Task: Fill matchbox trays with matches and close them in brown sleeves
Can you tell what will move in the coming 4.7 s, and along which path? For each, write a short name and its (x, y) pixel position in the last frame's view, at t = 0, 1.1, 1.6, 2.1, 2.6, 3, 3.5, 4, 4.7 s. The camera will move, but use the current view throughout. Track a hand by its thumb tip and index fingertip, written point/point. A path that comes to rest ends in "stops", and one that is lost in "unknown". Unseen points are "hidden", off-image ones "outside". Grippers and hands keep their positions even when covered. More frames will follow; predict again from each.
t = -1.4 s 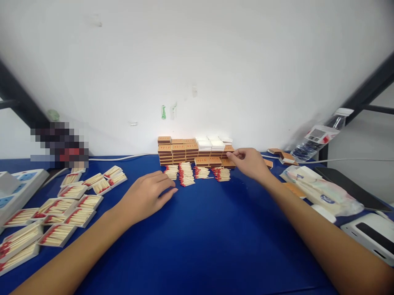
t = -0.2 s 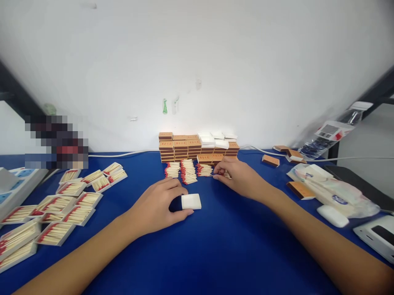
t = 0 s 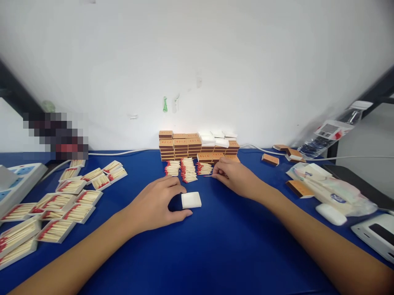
red-tipped matches: hidden (201, 182) (194, 204) hidden hidden hidden hidden hidden hidden
red-tipped matches: hidden hidden hidden hidden (203, 179) (196, 189) (194, 203) hidden hidden
right hand: (216, 174)/(217, 177) (208, 180)/(208, 183) (199, 198)/(200, 199) (208, 178)/(208, 179) (210, 176)/(211, 179) (204, 185)/(206, 187) (203, 185)/(203, 187) (209, 175)/(209, 176) (207, 178)/(209, 180)

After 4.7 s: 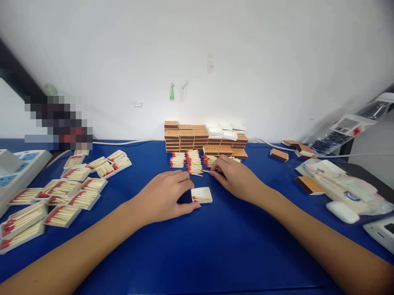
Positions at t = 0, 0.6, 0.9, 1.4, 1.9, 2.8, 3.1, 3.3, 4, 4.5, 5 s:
red-tipped matches: (206, 171) (200, 186) (197, 192) hidden hidden hidden hidden hidden hidden hidden hidden
red-tipped matches: hidden hidden hidden (199, 175) (197, 178) (199, 180) (199, 180) (199, 180) (202, 181) (205, 179) (199, 190)
right hand: (212, 171)/(214, 172) (208, 181)/(210, 185) (203, 189)/(205, 192) (202, 176)/(201, 176) (204, 175)/(205, 178) (203, 178)/(198, 176) (203, 178)/(199, 177) (204, 177)/(204, 179) (206, 179)/(206, 181) (210, 176)/(212, 180) (204, 188)/(205, 188)

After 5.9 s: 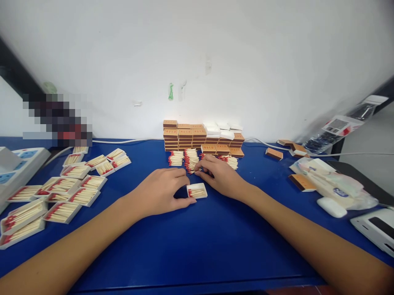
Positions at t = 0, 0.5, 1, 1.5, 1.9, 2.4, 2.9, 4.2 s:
red-tipped matches: (195, 171) (197, 175) (197, 176) (199, 178) (204, 179) (201, 179) stops
right hand: (198, 172)/(196, 173) (200, 173)/(200, 174) (200, 175)/(204, 177) (203, 175)/(207, 179) (209, 173)/(211, 177) (204, 176)/(208, 179) (204, 177)/(206, 181) (205, 175)/(207, 178)

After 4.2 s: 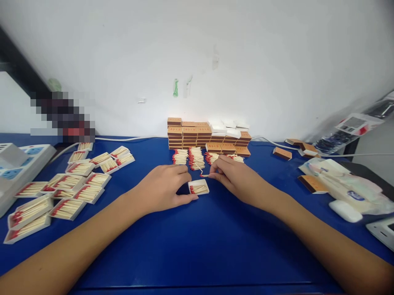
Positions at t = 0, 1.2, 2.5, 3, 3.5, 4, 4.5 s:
red-tipped matches: hidden (199, 175) (199, 173) (198, 186) hidden hidden hidden
right hand: (210, 174)/(212, 177) (204, 177)/(204, 177) (204, 172)/(204, 175) (206, 180)/(207, 184) (204, 171)/(205, 175) (202, 172)/(201, 174) (204, 170)/(205, 172)

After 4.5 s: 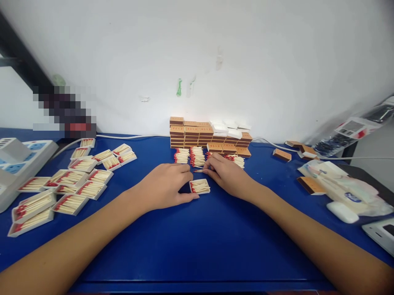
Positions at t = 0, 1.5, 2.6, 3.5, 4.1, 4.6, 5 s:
red-tipped matches: (199, 170) (202, 172) (197, 181) hidden hidden hidden hidden
red-tipped matches: hidden hidden hidden (202, 172) (198, 184) hidden hidden
left hand: (196, 194)/(189, 184) (196, 194)/(190, 184) (196, 194)/(187, 185) (196, 193)/(190, 183) (197, 194)/(189, 183) (188, 183)/(186, 189) (194, 181)/(194, 182)
right hand: (205, 169)/(207, 171) (209, 172)/(211, 174) (203, 178)/(204, 181) (208, 168)/(209, 172) (205, 182)/(205, 184) (207, 183)/(207, 186) (213, 170)/(217, 170)

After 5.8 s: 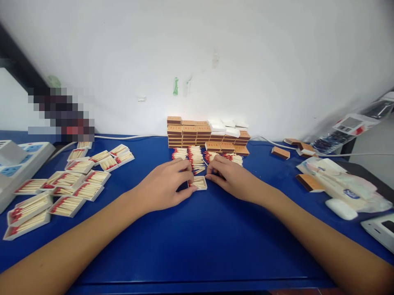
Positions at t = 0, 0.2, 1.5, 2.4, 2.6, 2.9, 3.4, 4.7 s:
red-tipped matches: hidden hidden (199, 172) (196, 183) (197, 184) hidden hidden hidden
right hand: (208, 174)/(209, 178) (209, 173)/(211, 176) (204, 174)/(202, 174) (202, 183)/(203, 184) (206, 182)/(206, 184) (204, 178)/(206, 182) (207, 167)/(208, 169) (201, 170)/(209, 173)

